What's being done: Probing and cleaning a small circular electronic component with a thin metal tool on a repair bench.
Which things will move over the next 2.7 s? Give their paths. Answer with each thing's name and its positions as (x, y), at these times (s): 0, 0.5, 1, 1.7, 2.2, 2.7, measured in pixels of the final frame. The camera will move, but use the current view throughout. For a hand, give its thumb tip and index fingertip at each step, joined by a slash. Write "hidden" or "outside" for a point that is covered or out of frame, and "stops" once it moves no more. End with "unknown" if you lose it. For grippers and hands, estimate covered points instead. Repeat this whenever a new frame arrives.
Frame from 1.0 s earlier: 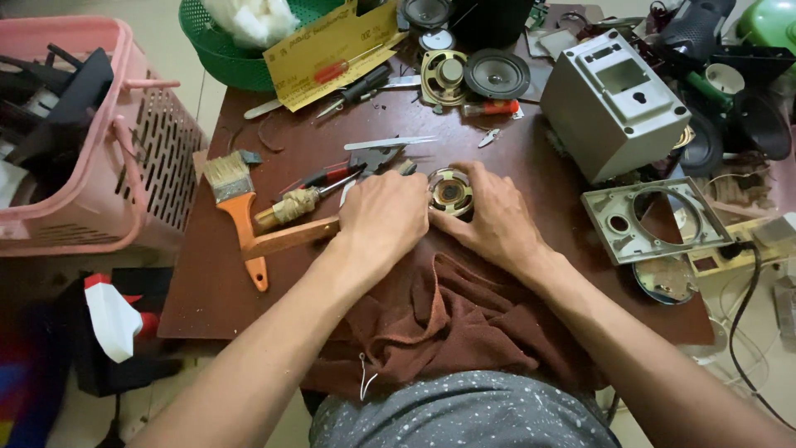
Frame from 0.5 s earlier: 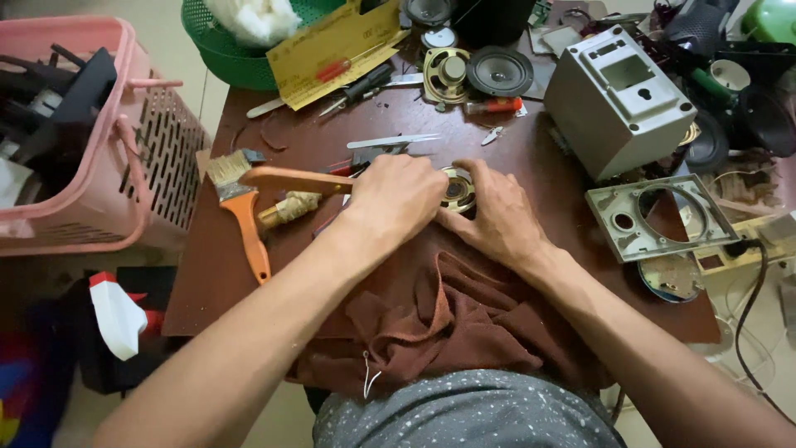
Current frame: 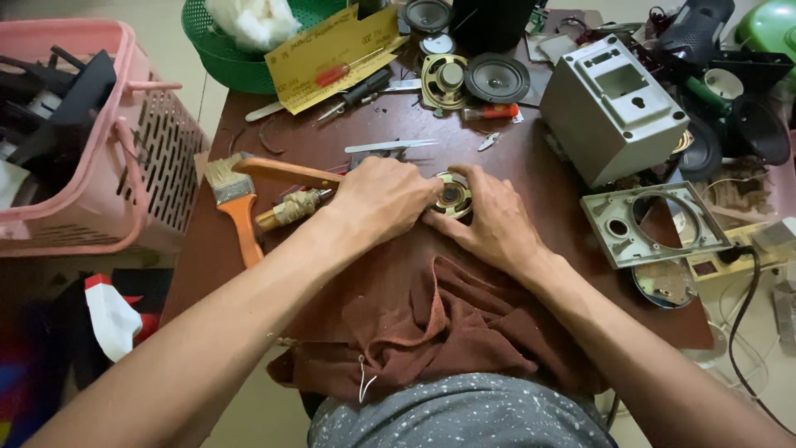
wooden-handled knife: (332, 182) (336, 194) (331, 185) (386, 291) (320, 234) (327, 203)
left hand: (419, 195)/(422, 193) (425, 200)/(419, 200) (411, 197)/(422, 194) (400, 214)/(419, 199) (409, 192)/(417, 195) (400, 196)/(407, 202)
right hand: (430, 220)/(450, 168) (429, 221)/(450, 169) (431, 222)/(446, 169) (430, 196)/(443, 175) (446, 191)/(442, 170) (421, 221)/(440, 175)

